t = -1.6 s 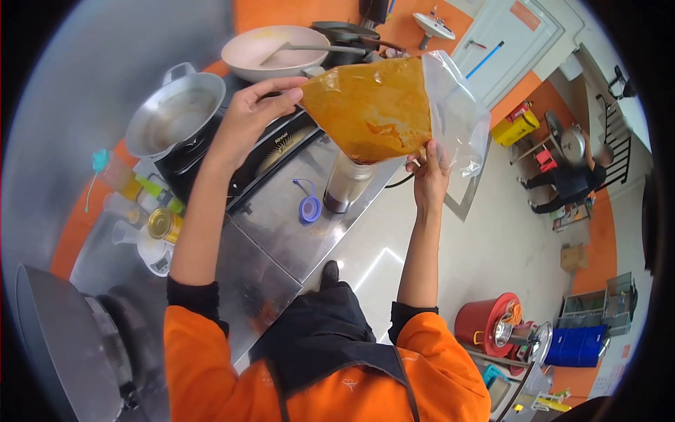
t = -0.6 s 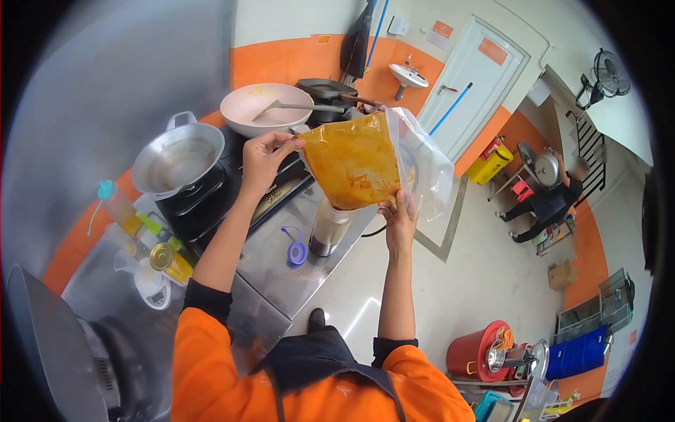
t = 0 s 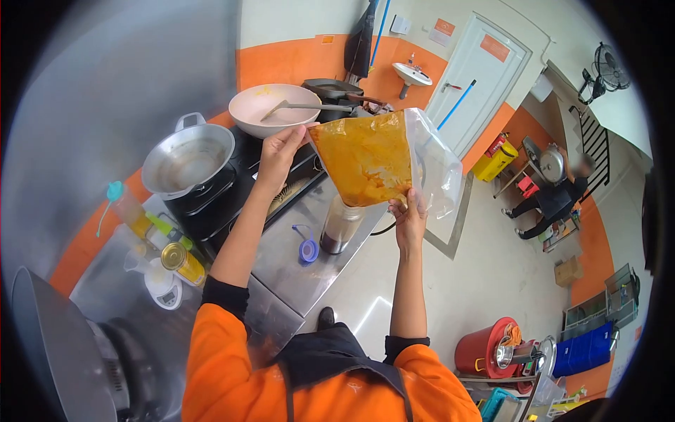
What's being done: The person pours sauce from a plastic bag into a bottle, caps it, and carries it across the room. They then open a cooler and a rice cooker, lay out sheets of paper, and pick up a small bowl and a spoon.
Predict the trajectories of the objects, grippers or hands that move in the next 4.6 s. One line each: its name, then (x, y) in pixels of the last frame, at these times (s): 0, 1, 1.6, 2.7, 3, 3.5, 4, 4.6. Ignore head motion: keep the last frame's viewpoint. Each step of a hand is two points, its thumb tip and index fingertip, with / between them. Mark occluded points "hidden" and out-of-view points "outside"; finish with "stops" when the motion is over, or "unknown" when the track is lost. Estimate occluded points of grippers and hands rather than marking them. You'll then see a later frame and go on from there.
clear plastic bag of orange sauce: (384, 162) (386, 152) (387, 152) (385, 154) (386, 154) (377, 151) (365, 149) (355, 162)
left hand: (307, 130)/(316, 126) (303, 135)/(301, 130) (304, 134)/(303, 132) (310, 145)/(309, 143) (310, 145)/(309, 144) (338, 190)/(335, 168) (340, 184)/(337, 172) (339, 180)/(338, 168)
right hand: (414, 191)/(407, 186) (417, 180)/(408, 178) (412, 191)/(409, 185) (411, 192)/(408, 188) (411, 193)/(408, 188) (412, 189)/(408, 186) (386, 193)/(399, 176) (371, 200)/(388, 181)

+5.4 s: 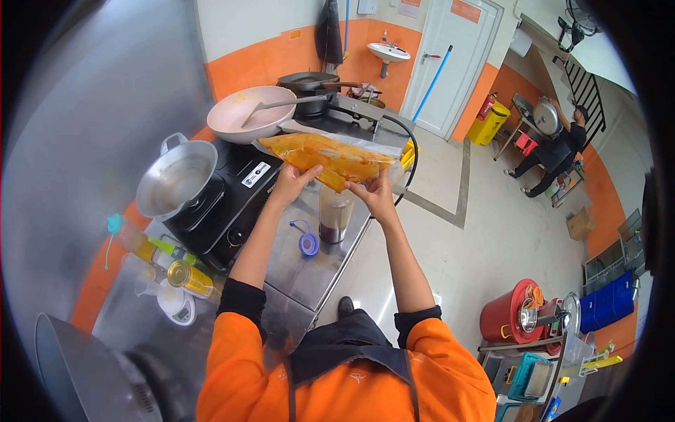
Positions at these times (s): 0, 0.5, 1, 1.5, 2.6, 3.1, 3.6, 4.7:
clear plastic bag of orange sauce: (331, 156) (337, 135) (344, 130) (354, 132) stops
left hand: (320, 167)/(316, 152) (322, 170)/(320, 151) (293, 138)/(293, 125) (283, 143)/(283, 132) (309, 159)/(305, 144) (320, 157)/(314, 148) (331, 173)/(330, 162) (330, 174)/(328, 167)
right hand: (350, 181)/(366, 156) (389, 143)/(380, 130) (390, 142)/(385, 129) (392, 148)/(385, 139) (388, 146)/(380, 136) (391, 143)/(385, 133) (399, 142)/(393, 131) (397, 144)/(392, 131)

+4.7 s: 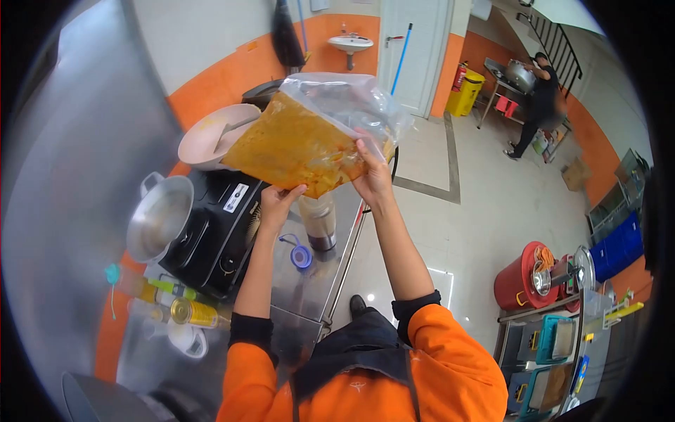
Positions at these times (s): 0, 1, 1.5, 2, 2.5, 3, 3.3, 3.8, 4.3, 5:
clear plastic bag of orange sauce: (314, 135) (308, 136) (308, 137) (290, 146) (290, 144) (305, 132) (304, 134) (297, 128) (298, 130) (302, 136)
left hand: (302, 187)/(300, 179) (298, 186)/(297, 178) (301, 189)/(298, 187) (298, 188)/(292, 191) (301, 187)/(297, 189) (299, 188)/(295, 178) (303, 190)/(298, 181) (296, 184)/(295, 179) (298, 187)/(296, 183) (303, 191)/(292, 180)
right hand: (362, 142)/(355, 129) (359, 140)/(355, 125) (359, 141)/(350, 131) (354, 137)/(339, 135) (357, 142)/(338, 129) (358, 139)/(350, 134) (357, 137)/(346, 132) (354, 128)/(344, 122) (356, 133)/(344, 127) (355, 138)/(346, 133)

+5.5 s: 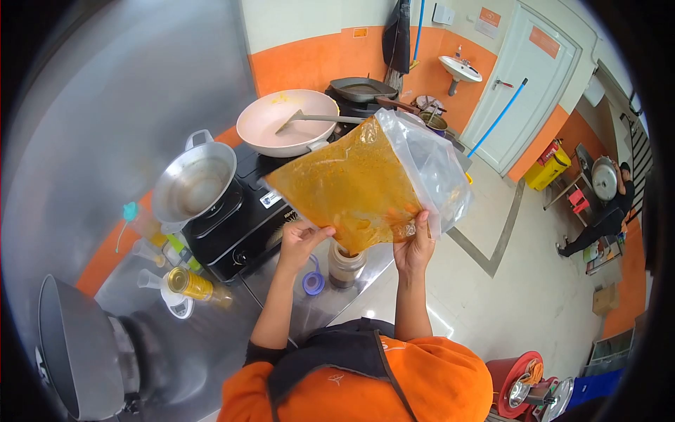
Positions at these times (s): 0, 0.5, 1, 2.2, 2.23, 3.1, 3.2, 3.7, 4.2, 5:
left hand: (331, 235)/(331, 220) (335, 231)/(333, 219) (335, 231)/(334, 222) (337, 245)/(331, 231) (336, 245)/(330, 232) (338, 241)/(332, 239) stops

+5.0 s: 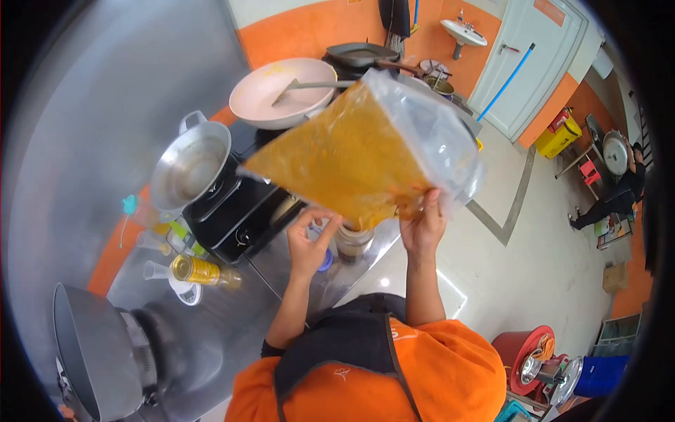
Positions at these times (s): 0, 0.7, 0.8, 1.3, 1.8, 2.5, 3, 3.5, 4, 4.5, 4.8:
clear plastic bag of orange sauce: (367, 153) (387, 148) (387, 147) (383, 148) (382, 148) (381, 142) (381, 145) (378, 143) (371, 143) (377, 145) (385, 144)
left hand: (340, 220)/(333, 218) (335, 212)/(331, 211) (337, 212)/(333, 210) (335, 213)/(329, 213) (355, 223)/(334, 186) (357, 222)/(341, 186) (371, 226)/(359, 192) (369, 226)/(359, 191) (342, 216)/(337, 197) (338, 209)/(333, 195) (330, 206)/(326, 188)
right hand: (431, 192)/(422, 176) (451, 199)/(443, 179) (451, 197)/(442, 178) (441, 190)/(432, 173) (441, 189)/(431, 173) (442, 185)/(430, 165) (440, 186)/(426, 166) (434, 184)/(422, 164) (432, 178)/(421, 163) (431, 186)/(417, 170) (441, 195)/(426, 176)

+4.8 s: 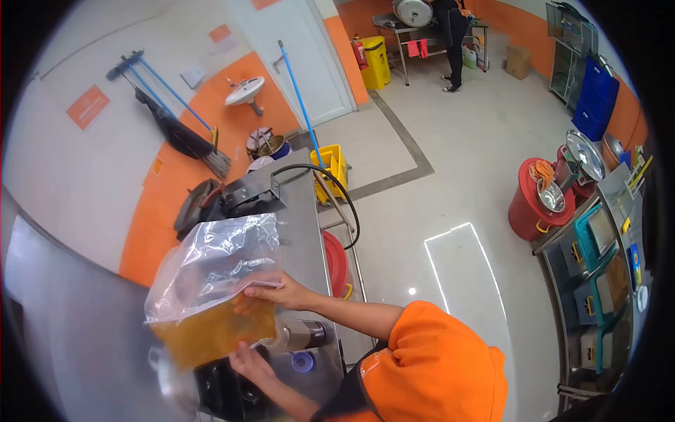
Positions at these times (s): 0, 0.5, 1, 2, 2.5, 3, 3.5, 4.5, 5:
clear plastic bag of orange sauce: (214, 290) (222, 297) (214, 306) (221, 305) (255, 292) (321, 267) (303, 260) (254, 210) (259, 207)
left hand: (242, 342)/(232, 334) (240, 337)/(236, 334) (239, 332)/(233, 328) (239, 332)/(232, 325) (244, 366)/(247, 361) (312, 371)/(282, 364) (311, 367)/(286, 365) (301, 364)/(279, 367) (299, 362)/(279, 365)
right hand: (250, 291)/(236, 290) (253, 317)/(247, 313) (241, 318)/(238, 297) (247, 316)/(247, 302) (269, 288)/(269, 281) (337, 253)/(329, 255) (312, 238)/(307, 243) (258, 179)/(259, 179) (271, 177)/(271, 184)

